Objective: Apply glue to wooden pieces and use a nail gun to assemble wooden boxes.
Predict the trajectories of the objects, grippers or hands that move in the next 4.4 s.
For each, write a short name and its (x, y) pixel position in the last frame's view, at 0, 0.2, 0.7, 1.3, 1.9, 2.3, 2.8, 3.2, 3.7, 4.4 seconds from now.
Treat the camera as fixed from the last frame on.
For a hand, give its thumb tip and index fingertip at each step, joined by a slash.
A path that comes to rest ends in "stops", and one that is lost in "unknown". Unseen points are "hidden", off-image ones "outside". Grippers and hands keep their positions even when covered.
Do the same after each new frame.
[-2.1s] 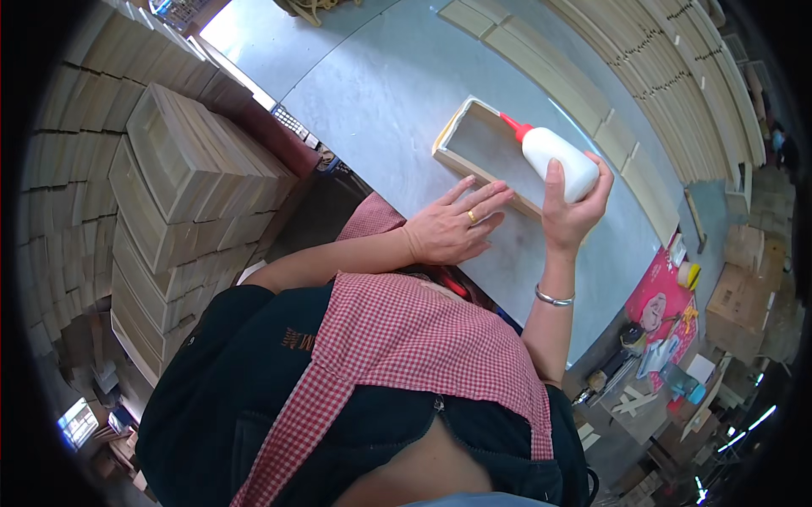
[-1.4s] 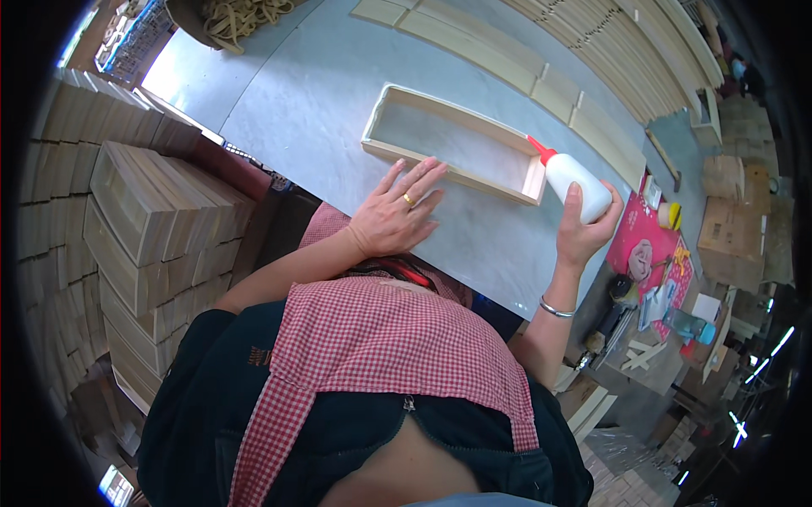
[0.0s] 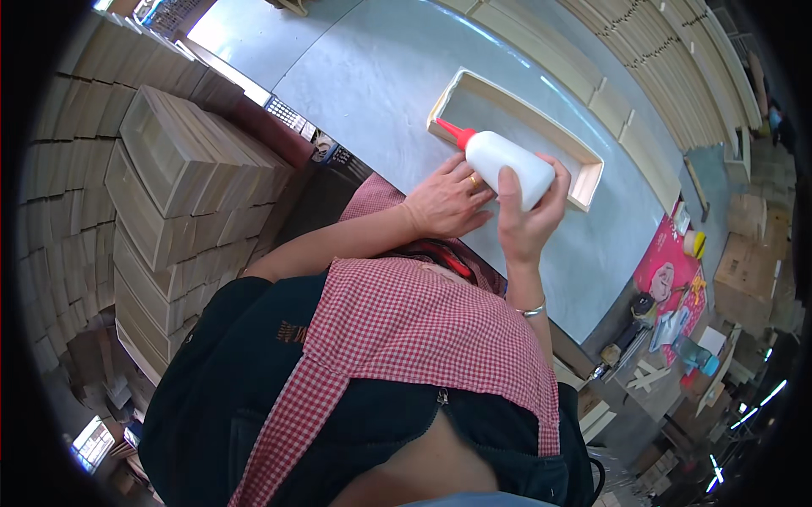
white glue bottle with red nozzle: (506, 166) (513, 169) (587, 234) (619, 267) (675, 252) (667, 258) stops
thin rectangular wooden panel: hidden hidden hidden hidden hidden hidden (556, 384) (591, 442) (516, 139) (518, 134)
left hand: (485, 215)/(493, 186) (487, 214)/(493, 185) (485, 210)/(493, 183) (483, 210)/(491, 182) (459, 205)/(473, 181) (459, 191)/(472, 171) (463, 188)/(476, 167) (466, 190)/(479, 168) (409, 156)/(408, 138) (425, 131)/(422, 113)
right hand: (505, 171)/(536, 155) (508, 173)/(542, 160) (588, 235)/(612, 234) (614, 265)/(630, 270) (668, 249)/(670, 263) (611, 384)/(606, 392) (546, 370)/(535, 386) (570, 409)/(575, 422) (565, 229)/(585, 167) unknown

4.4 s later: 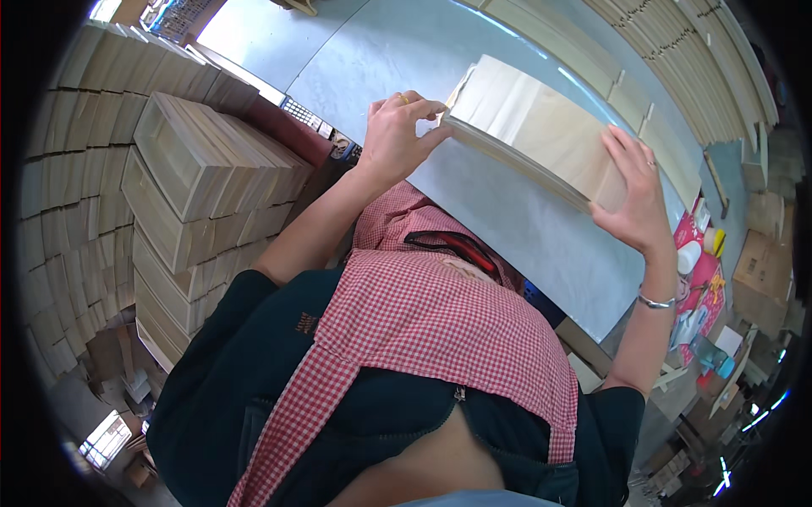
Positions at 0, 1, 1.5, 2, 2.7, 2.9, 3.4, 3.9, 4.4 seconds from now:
rectangular wooden box frame: (527, 155) (527, 155) (527, 155) (527, 155) (527, 155) (527, 155) (531, 136) stops
thin rectangular wooden panel: (538, 132) (528, 131) (537, 140) (536, 139) (559, 145) (543, 135) (543, 135) stops
left hand: (444, 130)/(441, 111) (439, 123)/(435, 113) (432, 122)/(428, 110) (423, 122)/(422, 109) (534, 184)/(545, 142) (558, 203)/(569, 163) (566, 201)/(578, 170) (564, 201)/(576, 170) (564, 194)/(575, 167)

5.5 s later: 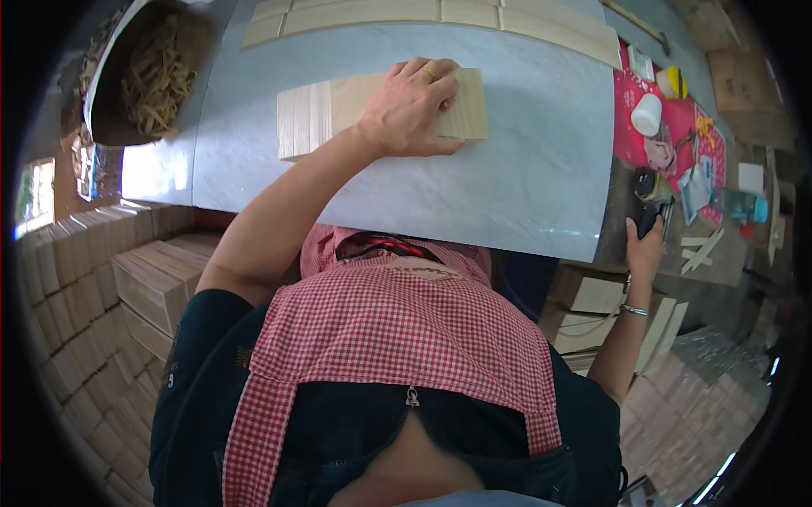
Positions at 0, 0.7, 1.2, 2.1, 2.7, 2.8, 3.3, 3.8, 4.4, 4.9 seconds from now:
rectangular wooden box frame: (381, 123) (379, 134) (379, 134) (378, 133) (378, 134) (377, 134) (380, 133) (362, 135) (386, 120) (378, 122)
thin rectangular wooden panel: (381, 112) (371, 127) (371, 127) (370, 128) (371, 130) (369, 129) (372, 129) (333, 134) (364, 118) (353, 120)
yellow pneumatic nail gun: (651, 203) (598, 176) (539, 159) (535, 117) (522, 69) (520, 67) (519, 61) (551, 79) (493, 138) (488, 144)
left hand: (453, 136)/(439, 105) (469, 129)/(458, 90) (469, 134)/(458, 94) (469, 133)/(460, 98) (471, 133)/(459, 99) (471, 133)/(460, 99) (472, 135)/(461, 99) (321, 171)/(316, 129) (359, 144)/(354, 109) (358, 149)/(349, 114)
right hand: (633, 223)/(653, 216) (597, 197)/(608, 197) (542, 189)/(557, 190) (542, 149)/(555, 160) (538, 97)/(553, 102) (532, 94)/(548, 98) (534, 92)/(552, 101) (566, 107)/(582, 119) (507, 165)/(524, 158) (507, 169)/(527, 171)

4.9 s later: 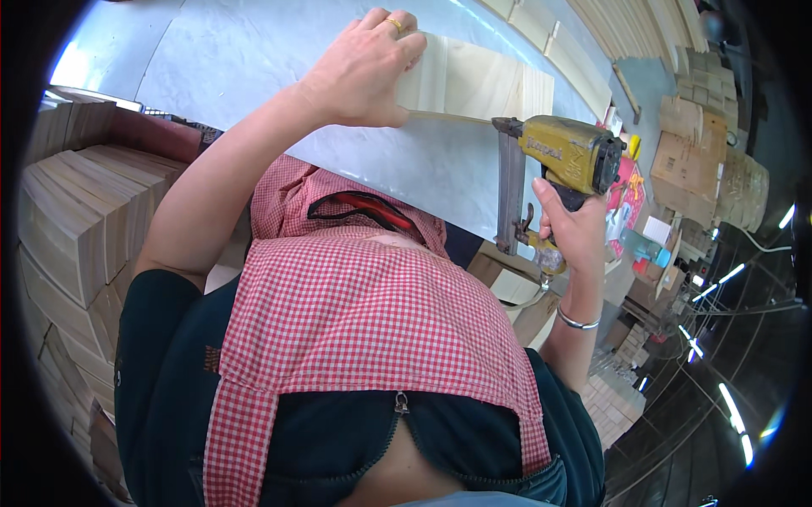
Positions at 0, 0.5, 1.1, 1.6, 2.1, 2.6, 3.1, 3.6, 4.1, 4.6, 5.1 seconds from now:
rectangular wooden box frame: (457, 89) (444, 83) (443, 77) (419, 61) (419, 61) (419, 61) (419, 61) (419, 61) (419, 61) (417, 63) (444, 78)
thin rectangular wooden panel: (457, 80) (441, 73) (442, 68) (416, 41) (416, 41) (416, 41) (416, 41) (416, 41) (416, 41) (403, 43) (434, 63)
yellow pneumatic nail gun: (562, 166) (517, 152) (493, 151) (497, 102) (499, 100) (496, 116) (499, 127) (501, 112) (501, 105) (517, 69) (509, 46)
left hand: (392, 97)/(410, 60) (369, 108)/(391, 53) (379, 111)/(403, 42) (328, 96)/(333, 28) (325, 96)/(328, 30) (323, 95)/(322, 31) (314, 88)/(298, 30) (315, 84)/(299, 25) (313, 84)/(298, 27) (366, 60)/(349, 28) (407, 73)/(379, 55)
right hand: (543, 181)/(550, 186) (491, 182)/(503, 171) (455, 182)/(467, 174) (462, 134)/(481, 125) (465, 140)/(491, 114) (449, 142)/(475, 138) (445, 154)/(461, 159) (443, 137)/(461, 142) (445, 131)/(468, 142) (474, 98)/(503, 109) (474, 73)/(497, 83)

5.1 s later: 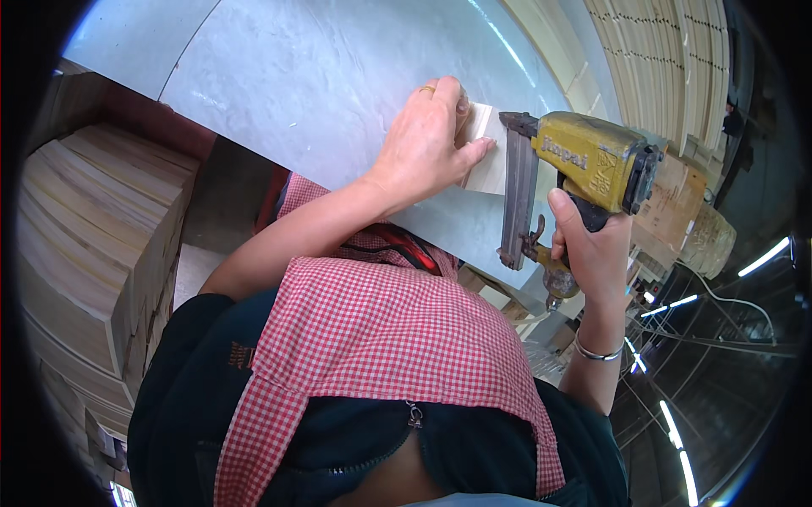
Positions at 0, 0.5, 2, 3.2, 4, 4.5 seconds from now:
rectangular wooden box frame: (507, 155) (503, 154) (492, 155) (510, 156) (396, 73) outside
thin rectangular wooden panel: (514, 152) (508, 150) (506, 156) (526, 161) (405, 89) outside
yellow pneumatic nail gun: (585, 172) (586, 169) (610, 189) (617, 232) (570, 276) (570, 276)
left hand: (478, 141)/(456, 115) (475, 143)/(454, 115) (508, 181)/(526, 148) (502, 177)/(530, 145) (328, 104)/(313, 66) (156, 446)/(114, 457)
right hand: (555, 192)/(562, 195) (556, 189)/(561, 196) (586, 207)/(586, 207) (594, 242)/(595, 242) (569, 234)/(576, 230) (516, 166)/(519, 150)

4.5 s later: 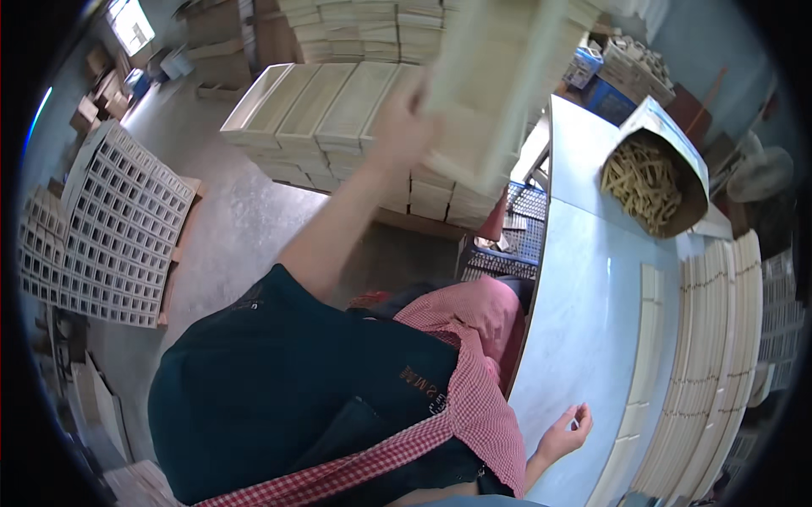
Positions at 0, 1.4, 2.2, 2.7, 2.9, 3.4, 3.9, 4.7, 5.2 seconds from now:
rectangular wooden box frame: (488, 82) (391, 97) hidden hidden hidden hidden hidden hidden hidden
thin rectangular wooden panel: (488, 82) (394, 97) hidden hidden hidden hidden hidden hidden hidden
long grooved wooden strip: (631, 387) (631, 387) (618, 368) (622, 380) (625, 389) (614, 400) (636, 379) (596, 359) (598, 358)
left hand: (433, 124)/(441, 83) (360, 119)/(365, 100) (588, 278)/(617, 266) (637, 267)/(659, 282) (631, 261)/(648, 274) (635, 271)/(647, 280) (600, 295)/(609, 300) (596, 310)/(595, 300) (555, 320)/(593, 316)
right hand: (576, 411)/(583, 407) (509, 157)/(508, 155) (576, 468)/(588, 464) (552, 486)/(559, 484) (556, 493)/(562, 493) (547, 502)/(553, 503) (573, 428)/(581, 422) (566, 371)/(573, 380) (565, 374)/(574, 381)

